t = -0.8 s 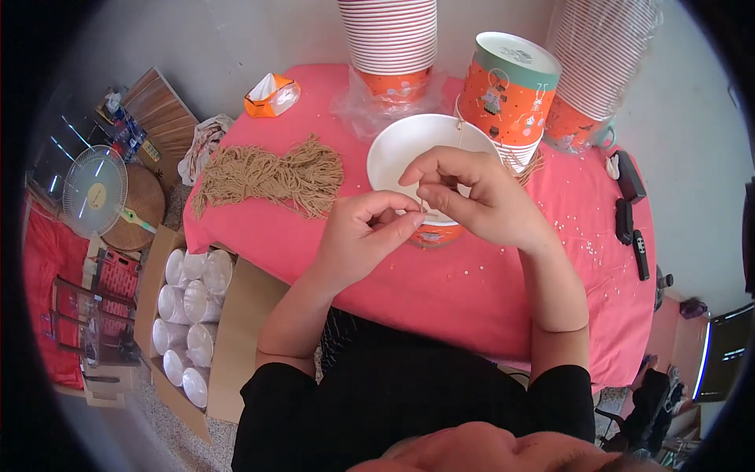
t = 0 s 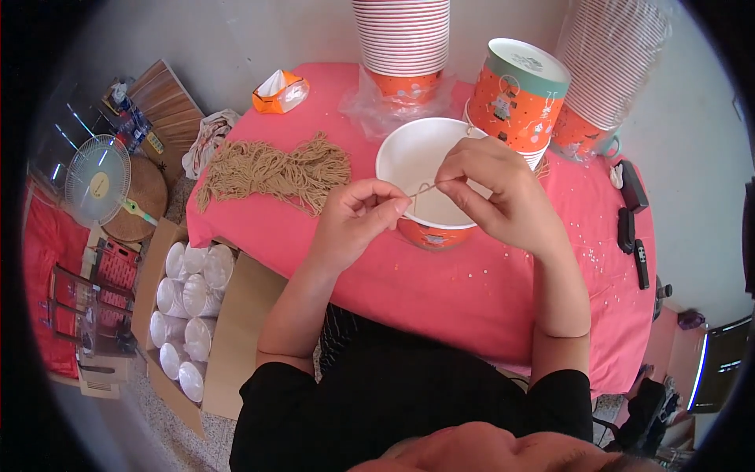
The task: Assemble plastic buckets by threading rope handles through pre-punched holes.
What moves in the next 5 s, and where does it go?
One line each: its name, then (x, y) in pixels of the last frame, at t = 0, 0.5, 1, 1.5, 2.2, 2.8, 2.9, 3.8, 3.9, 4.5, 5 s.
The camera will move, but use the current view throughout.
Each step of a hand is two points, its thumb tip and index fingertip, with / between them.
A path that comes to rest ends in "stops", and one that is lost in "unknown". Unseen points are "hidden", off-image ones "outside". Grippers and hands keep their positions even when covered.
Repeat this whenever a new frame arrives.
thin jute rope handle: (425, 189) (416, 201) (411, 204) (409, 212) (414, 218) (400, 201) (401, 201) (410, 195) (412, 191) (415, 193) (442, 170)
left hand: (403, 204)/(407, 198) (404, 205)/(408, 205) (405, 210)/(409, 204) (410, 218)/(404, 214) (404, 219)/(402, 210) (390, 201)/(392, 200) (389, 201)/(393, 198) (397, 208)/(401, 204) (397, 210)/(399, 207) (410, 201)/(406, 194) (400, 206)/(397, 204)
right hand: (447, 190)/(449, 185) (428, 203)/(427, 195) (424, 208)/(420, 199) (420, 209)/(424, 207) (417, 218)/(429, 223) (414, 210)/(409, 198) (415, 209)/(410, 197) (425, 197)/(426, 187) (428, 192)/(429, 180) (425, 204)/(424, 187) (479, 162)/(473, 149)

